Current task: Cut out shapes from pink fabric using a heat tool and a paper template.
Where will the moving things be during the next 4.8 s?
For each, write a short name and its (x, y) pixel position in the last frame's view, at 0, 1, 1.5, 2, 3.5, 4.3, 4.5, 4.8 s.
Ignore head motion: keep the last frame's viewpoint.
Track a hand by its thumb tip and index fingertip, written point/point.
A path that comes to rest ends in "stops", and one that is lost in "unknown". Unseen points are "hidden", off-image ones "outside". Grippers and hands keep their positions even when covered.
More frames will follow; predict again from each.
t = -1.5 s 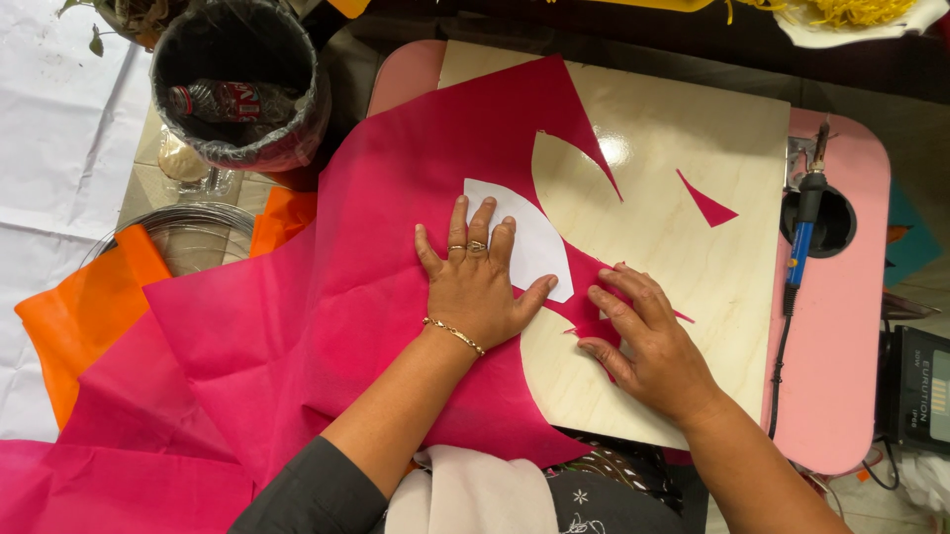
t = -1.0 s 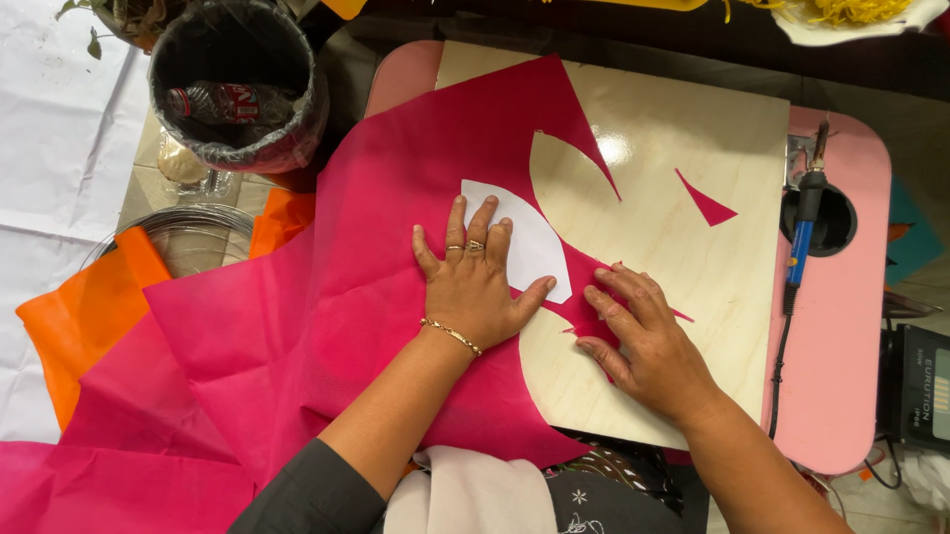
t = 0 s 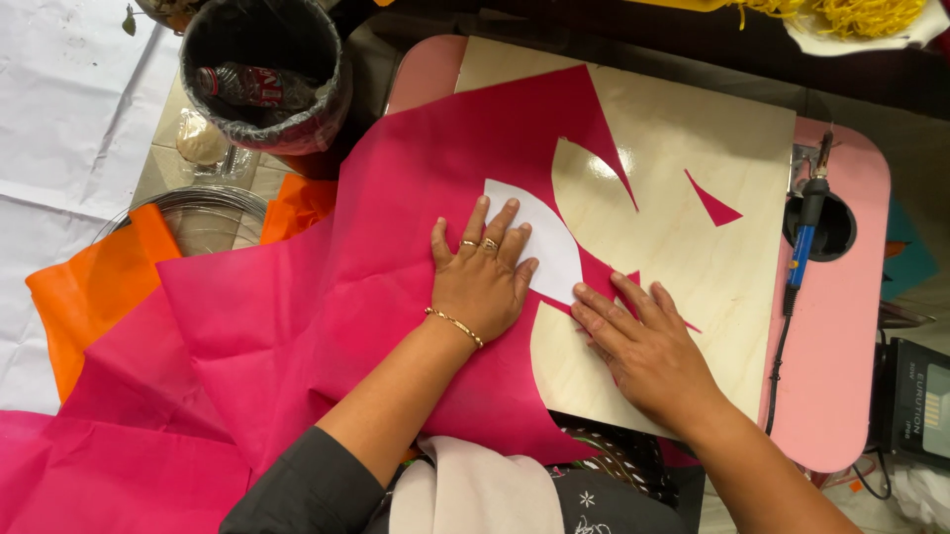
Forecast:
white paper petal template: (540, 240) (546, 258) (554, 259) stops
left hand: (532, 262)/(522, 232) (547, 296)/(529, 230) (553, 296)/(528, 222) (554, 299)/(528, 225) (554, 306)/(528, 231) (554, 304)/(547, 241) stops
right hand: (586, 338)/(571, 300) (578, 326)/(565, 293) (719, 314)/(733, 268) (728, 330)/(752, 293) (606, 341)/(586, 317) (630, 334)/(613, 305) (677, 323)/(673, 298) (719, 324)/(722, 295)

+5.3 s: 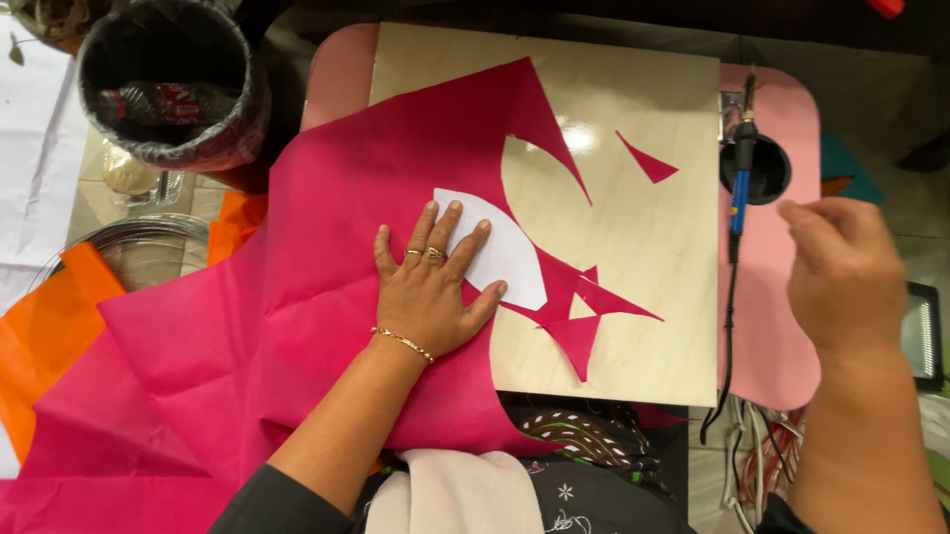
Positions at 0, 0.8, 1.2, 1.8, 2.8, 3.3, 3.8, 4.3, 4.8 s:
blue and black soldering iron: (742, 162) (741, 152) (779, 164) (700, 243) (536, 189) (533, 186) (530, 186) (535, 186) (542, 188)
right hand: (806, 228)/(784, 205) (756, 191)/(732, 189) (783, 195)/(777, 198) (714, 256)/(730, 240) (535, 202)/(541, 191) (533, 199)/(537, 188) (531, 201)/(535, 190) (536, 203)/(542, 192) (542, 204)/(548, 193)

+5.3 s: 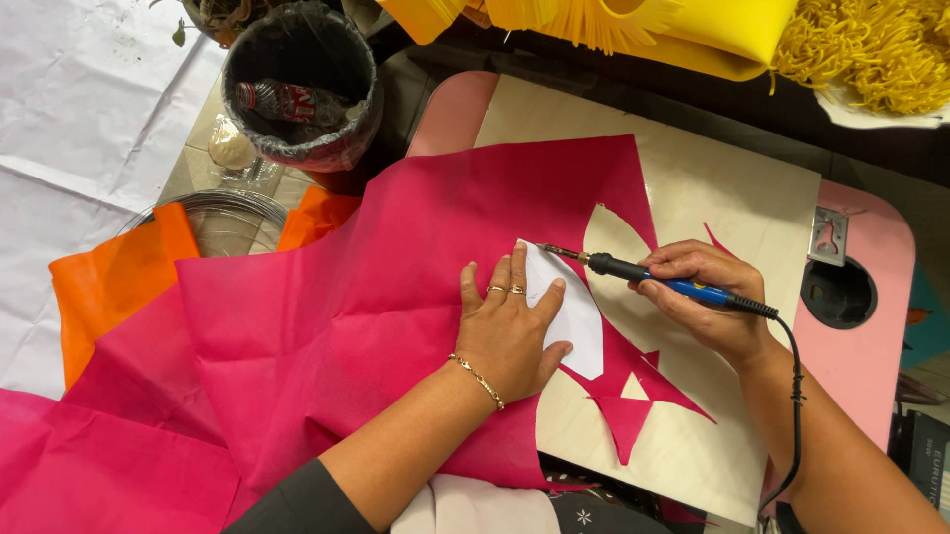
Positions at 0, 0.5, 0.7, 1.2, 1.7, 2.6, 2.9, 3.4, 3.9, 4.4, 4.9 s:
blue and black soldering iron: (652, 277) (647, 274) (639, 271) (652, 275) (658, 283) (671, 299) (670, 307) (670, 322) (671, 335) (675, 340) (678, 353)
right hand: (639, 285)/(645, 276) (634, 282)/(642, 272) (628, 278)/(636, 269) (639, 285)/(647, 274) (647, 292)/(656, 281) (667, 314)/(676, 306) (669, 324)/(672, 310) (667, 340)/(673, 326) (669, 356)/(675, 342) (673, 361)/(678, 347) (671, 375)/(682, 365)

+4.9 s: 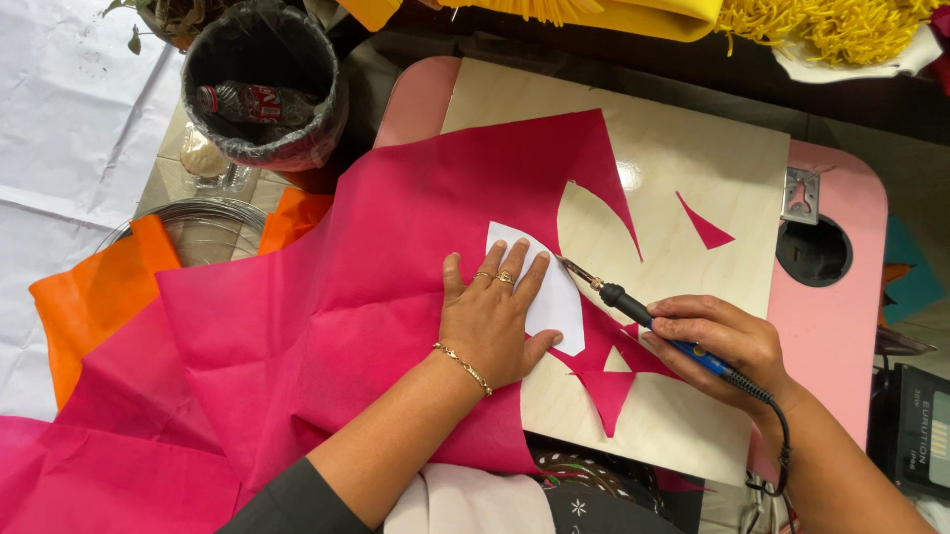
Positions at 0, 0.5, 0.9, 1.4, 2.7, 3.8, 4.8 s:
blue and black soldering iron: (652, 320) (647, 331) (646, 340) (645, 352) (654, 376) (642, 381) (642, 397)
left hand: (558, 335)/(540, 256) (558, 335)/(541, 258) (558, 335)/(541, 256) (557, 335)/(546, 260) (559, 335)/(560, 279) stops
right hand: (647, 343)/(655, 332) (649, 354)/(655, 344) (649, 365)/(654, 354) (649, 374)/(655, 363) (655, 396)/(658, 397) (642, 404)/(646, 392) (644, 419)/(644, 408)

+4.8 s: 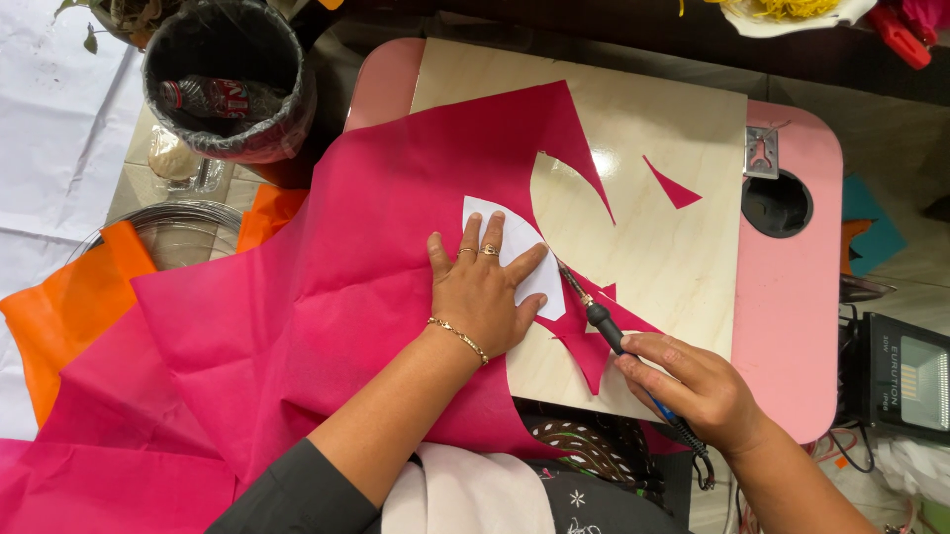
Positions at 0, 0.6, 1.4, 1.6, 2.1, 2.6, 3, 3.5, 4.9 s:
blue and black soldering iron: (622, 349) (620, 353) (615, 364) (615, 366) (617, 374) (616, 383) (615, 388) (617, 399) (616, 424)
right hand: (626, 371)/(625, 358) (626, 374)/(624, 361) (622, 386)/(616, 373) (622, 387)/(616, 375) (622, 392)/(617, 384) (620, 401)/(617, 391) (620, 407)/(618, 400) (620, 418)/(617, 411) (623, 442)/(619, 439)

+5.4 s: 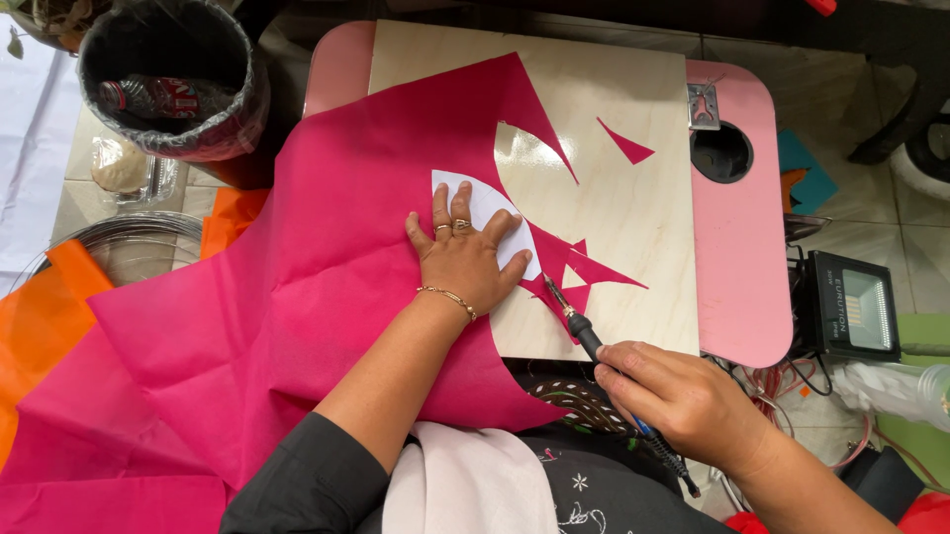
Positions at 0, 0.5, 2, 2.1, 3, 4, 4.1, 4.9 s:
blue and black soldering iron: (604, 359) (610, 363) (626, 214) stops
right hand: (611, 377)/(607, 372) (619, 387)/(616, 375) (633, 188)/(636, 195) (631, 189)/(633, 196) (625, 190)/(629, 198) (625, 191)/(631, 199) (625, 191)/(631, 199) (631, 189)/(639, 197)

